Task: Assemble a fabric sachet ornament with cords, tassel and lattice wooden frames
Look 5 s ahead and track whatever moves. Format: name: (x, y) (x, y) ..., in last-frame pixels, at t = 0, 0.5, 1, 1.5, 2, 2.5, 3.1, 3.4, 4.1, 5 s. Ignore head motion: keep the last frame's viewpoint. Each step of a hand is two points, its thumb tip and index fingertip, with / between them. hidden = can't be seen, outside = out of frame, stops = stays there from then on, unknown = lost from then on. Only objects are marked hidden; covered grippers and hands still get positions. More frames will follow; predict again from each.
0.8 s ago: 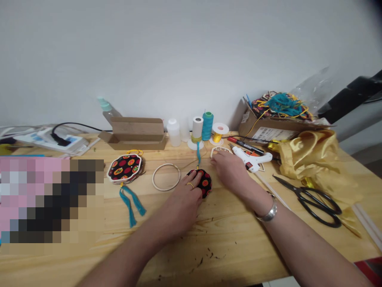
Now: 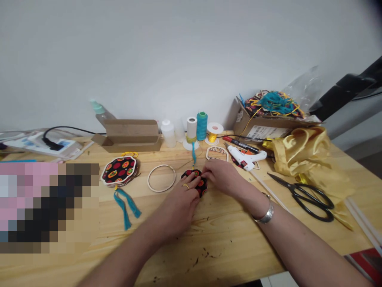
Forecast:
thin golden cord loop: (182, 165) (182, 165) (182, 165) (182, 165) (182, 165) (181, 166) (180, 165) (179, 164) (172, 159) (177, 166)
thin wooden ring: (162, 179) (162, 179) (162, 179) (162, 179) (162, 179) (162, 179) (163, 195) (162, 196) (161, 175) (161, 175)
left hand: (199, 197)/(204, 204) (199, 198)/(201, 204) (199, 197)/(202, 206) (198, 197)/(201, 205) (199, 199)/(203, 205) (175, 178)/(177, 184) (178, 177)/(178, 186) (173, 174)/(175, 182) (166, 168)/(167, 164) (175, 172)/(179, 171)
right hand: (203, 173)/(204, 176) (213, 164)/(212, 167) (206, 174)/(204, 175) (224, 160)/(219, 159) (220, 190)/(214, 198) (208, 190)/(209, 176) (203, 191)/(208, 177) (201, 188)/(209, 177) (221, 158)/(224, 163) (248, 161)/(241, 159)

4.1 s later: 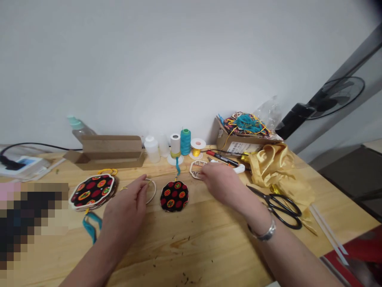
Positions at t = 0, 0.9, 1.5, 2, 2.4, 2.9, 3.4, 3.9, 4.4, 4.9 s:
white hot glue gun: (230, 167) (221, 171) (248, 131) (220, 183) (208, 208) (204, 221) (205, 216) (205, 214) (204, 213) (202, 214)
thin golden cord loop: (155, 176) (159, 183) (160, 186) (161, 189) (171, 194) (173, 198) stops
left hand: (146, 187)/(149, 182) (156, 191)/(161, 189) (156, 191)/(161, 193) (159, 194)/(164, 197) (166, 198)/(171, 199) (168, 200)/(172, 205) stops
right hand: (202, 174)/(205, 179) (228, 175)/(222, 174) (247, 142)/(244, 134) (218, 195)/(218, 188) (203, 214)/(207, 215) (200, 242)/(209, 224) (202, 232)/(209, 222) (202, 229)/(206, 220) (201, 228)/(206, 219) (197, 231)/(205, 219)

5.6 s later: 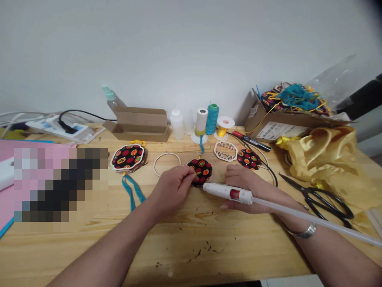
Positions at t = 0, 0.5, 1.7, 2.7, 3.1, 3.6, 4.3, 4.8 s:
white hot glue gun: (228, 193) (229, 192) (231, 192) (232, 191) (232, 191) (232, 195) (232, 156) (247, 152)
right hand: (222, 206)/(230, 198) (222, 205)/(232, 198) (224, 207)/(236, 200) (224, 201)/(236, 197) (225, 205)/(237, 199) (226, 212)/(238, 202) (220, 171)/(223, 164) (247, 161)/(243, 151)

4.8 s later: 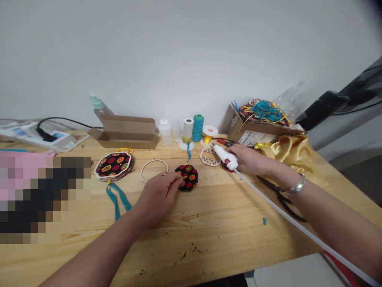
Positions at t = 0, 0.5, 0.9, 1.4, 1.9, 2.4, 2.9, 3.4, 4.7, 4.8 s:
thin golden cord loop: (183, 178) (182, 176) (172, 174) (176, 182) (180, 185) (181, 188) (186, 191) (187, 190) stops
left hand: (181, 180)/(184, 184) (180, 178)/(182, 181) (172, 170)/(174, 177) (176, 183)/(177, 187) (179, 187)/(181, 189) (179, 190)/(181, 192) (183, 197)/(184, 201) (182, 195)/(182, 200) (184, 193)/(184, 194) (184, 194)/(184, 196)
right hand: (229, 165)/(225, 157) (243, 163)/(231, 152) (193, 181)/(189, 188) (192, 189)/(189, 189) (192, 190)/(190, 188) (191, 186)/(191, 189) stops

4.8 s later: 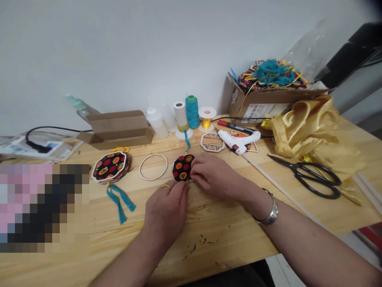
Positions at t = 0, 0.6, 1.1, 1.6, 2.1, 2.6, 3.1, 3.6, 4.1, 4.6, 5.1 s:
left hand: (185, 187)/(187, 188) (188, 188)/(189, 189) (185, 184)/(183, 189) (186, 184)/(184, 189) (187, 185)/(186, 186) (184, 184)/(186, 175) (185, 183)/(188, 181) (184, 184)/(188, 181) (185, 183)/(188, 180) (184, 187)/(188, 180) (176, 182)/(179, 175)
right hand: (194, 176)/(195, 181) (194, 175)/(193, 180) (193, 176)/(192, 180) (193, 178)/(194, 180) (191, 179)/(194, 178) (190, 178)/(193, 178) (192, 179)/(194, 179) (190, 177)/(193, 179) (191, 178)/(192, 178) (191, 178)/(192, 178) (188, 181)/(192, 178)

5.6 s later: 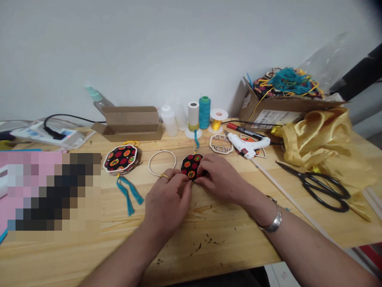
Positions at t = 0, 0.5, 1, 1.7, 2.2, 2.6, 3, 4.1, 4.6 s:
left hand: (188, 181)/(189, 181) (189, 188)/(190, 188) (191, 190)/(193, 192) (182, 183)/(189, 171) (181, 186)/(190, 172) (190, 188)/(189, 188) (186, 181)/(185, 168) (182, 163)/(178, 159) (189, 168)/(188, 167)
right hand: (196, 180)/(200, 177) (196, 176)/(200, 175) (196, 177)/(200, 175) (193, 178)/(200, 175) (194, 178)/(200, 175) (204, 168)/(202, 168) (207, 162)/(207, 153) (200, 183)/(197, 153) (198, 186)/(195, 154)

